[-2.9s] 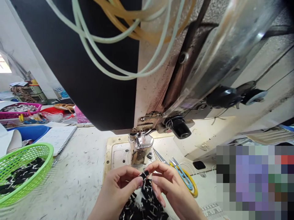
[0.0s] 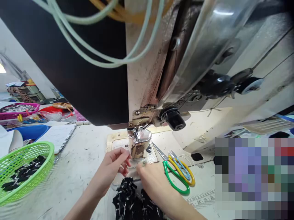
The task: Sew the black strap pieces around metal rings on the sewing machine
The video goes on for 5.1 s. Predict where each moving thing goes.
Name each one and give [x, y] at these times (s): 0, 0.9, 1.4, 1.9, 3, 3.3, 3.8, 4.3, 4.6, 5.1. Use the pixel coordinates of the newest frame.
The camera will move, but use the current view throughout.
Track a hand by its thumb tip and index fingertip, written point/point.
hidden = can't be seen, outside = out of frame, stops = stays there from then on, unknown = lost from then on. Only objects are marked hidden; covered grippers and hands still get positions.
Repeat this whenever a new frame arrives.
black strap piece with metal ring: hidden [144, 169] [141, 171] [139, 170] [141, 171] [142, 175] [140, 143] [137, 138] [137, 138] [136, 136]
left hand: [131, 148]/[131, 160] [144, 171]/[145, 165] [140, 164]/[141, 161] [140, 167]/[139, 165] [143, 172]/[142, 169] [144, 175]/[144, 173] [141, 139]/[135, 146] [135, 135]/[132, 138] [134, 135]/[133, 139] [135, 131]/[133, 135]
right hand: [146, 174]/[140, 176] [147, 169]/[147, 170] [144, 170]/[142, 169] [150, 174]/[140, 172] [140, 171]/[141, 171] [142, 174]/[144, 175] [143, 143]/[140, 144] [151, 145]/[138, 141] [152, 145]/[139, 141] [155, 164]/[149, 166]

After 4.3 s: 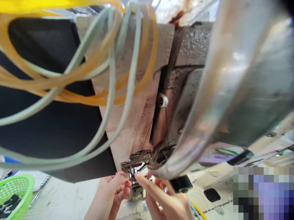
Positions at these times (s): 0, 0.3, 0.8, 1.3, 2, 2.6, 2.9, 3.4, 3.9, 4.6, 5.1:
black strap piece with metal ring: hidden hidden hidden hidden outside outside outside outside outside [134, 196] [133, 177]
left hand: [130, 171]/[126, 176] [129, 171]/[128, 176] [130, 166]/[128, 173] [121, 213]/outside outside outside outside outside outside [140, 196]/[133, 201] [131, 173]/[127, 176]
right hand: [150, 189]/[134, 182] [152, 189]/[135, 181] [156, 218]/outside outside outside outside outside outside outside [135, 194]/[135, 202] [150, 188]/[137, 181]

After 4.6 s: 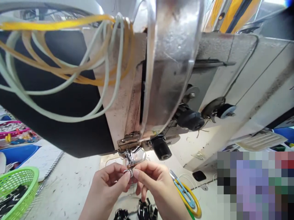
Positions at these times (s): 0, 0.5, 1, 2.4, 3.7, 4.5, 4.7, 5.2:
black strap piece with metal ring: [130, 174] [129, 161] [130, 162] hidden hidden hidden hidden hidden
black strap piece with metal ring: hidden hidden hidden outside [139, 211] [129, 160] stops
left hand: [135, 173]/[130, 178] [128, 158]/[124, 161] [128, 159]/[124, 161] [142, 207]/outside [139, 210]/[139, 206] [128, 156]/[125, 161] stops
right hand: [131, 171]/[131, 179] [145, 168]/[133, 164] [146, 169]/[132, 165] outside [141, 211]/[142, 219] [147, 168]/[131, 162] stops

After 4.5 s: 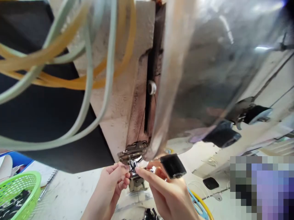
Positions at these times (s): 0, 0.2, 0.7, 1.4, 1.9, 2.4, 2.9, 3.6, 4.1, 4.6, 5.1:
black strap piece with metal ring: hidden hidden hidden hidden [152, 214] [155, 210] [154, 214] [145, 206] [135, 176] [133, 168] [132, 167]
left hand: [132, 163]/[128, 169] [131, 164]/[127, 168] [132, 163]/[129, 169] [127, 176]/[127, 200] [149, 213]/outside [157, 218]/[154, 215] [157, 216]/[156, 216] [148, 208]/[145, 214] [135, 173]/[128, 182] [131, 166]/[127, 168] [132, 165]/[128, 165]
right hand: [153, 179]/[135, 172] [152, 179]/[135, 170] [152, 177]/[135, 169] outside [156, 210]/outside [159, 208]/[157, 205] outside/[153, 212] [146, 198]/[147, 207] [142, 179]/[138, 177] [152, 179]/[136, 171] [152, 177]/[135, 169]

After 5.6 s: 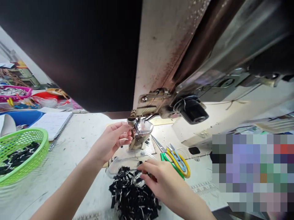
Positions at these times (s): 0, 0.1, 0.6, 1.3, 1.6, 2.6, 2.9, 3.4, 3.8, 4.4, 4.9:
black strap piece with metal ring: hidden hidden [150, 161] [156, 154] [154, 155] [148, 149] [138, 134] [136, 130] [136, 128] [132, 128] hidden
left hand: [134, 123]/[133, 130] [131, 125]/[129, 138] [153, 168]/[151, 163] [158, 153]/[152, 155] [160, 155]/[154, 155] [150, 147]/[148, 152] [142, 130]/[136, 138] [130, 128]/[130, 127] [133, 125]/[131, 126] [129, 123]/[128, 134] [152, 174]/[153, 164]
right hand: [143, 172]/[137, 172] [139, 175]/[134, 176] [153, 157]/[151, 162] [161, 160]/[156, 160] [159, 156]/[154, 153] [151, 145]/[150, 153] [142, 133]/[141, 138] [151, 137]/[140, 130] [154, 137]/[140, 128] [139, 180]/[139, 183] [153, 163]/[151, 166]

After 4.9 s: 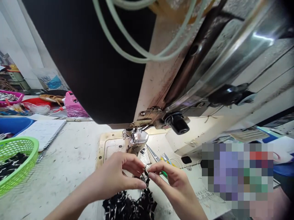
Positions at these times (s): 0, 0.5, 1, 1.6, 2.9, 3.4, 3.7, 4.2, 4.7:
black strap piece with metal ring: [146, 172] [149, 161] [152, 169] [150, 166] [136, 138] [134, 141] [134, 139] [134, 138] hidden
left hand: [148, 183]/[149, 173] [149, 156]/[150, 165] [154, 163]/[150, 160] [149, 163]/[149, 165] [137, 135]/[131, 139] [135, 136]/[131, 141] [135, 134]/[132, 140] [135, 135]/[131, 138] [133, 149]/[128, 164]
right hand: [149, 172]/[148, 175] [157, 167]/[152, 168] [158, 168]/[154, 164] [153, 165]/[150, 165] [148, 145]/[138, 140] [149, 148]/[137, 144] [148, 147]/[137, 142] [146, 176]/[139, 178] [141, 183]/[138, 191]

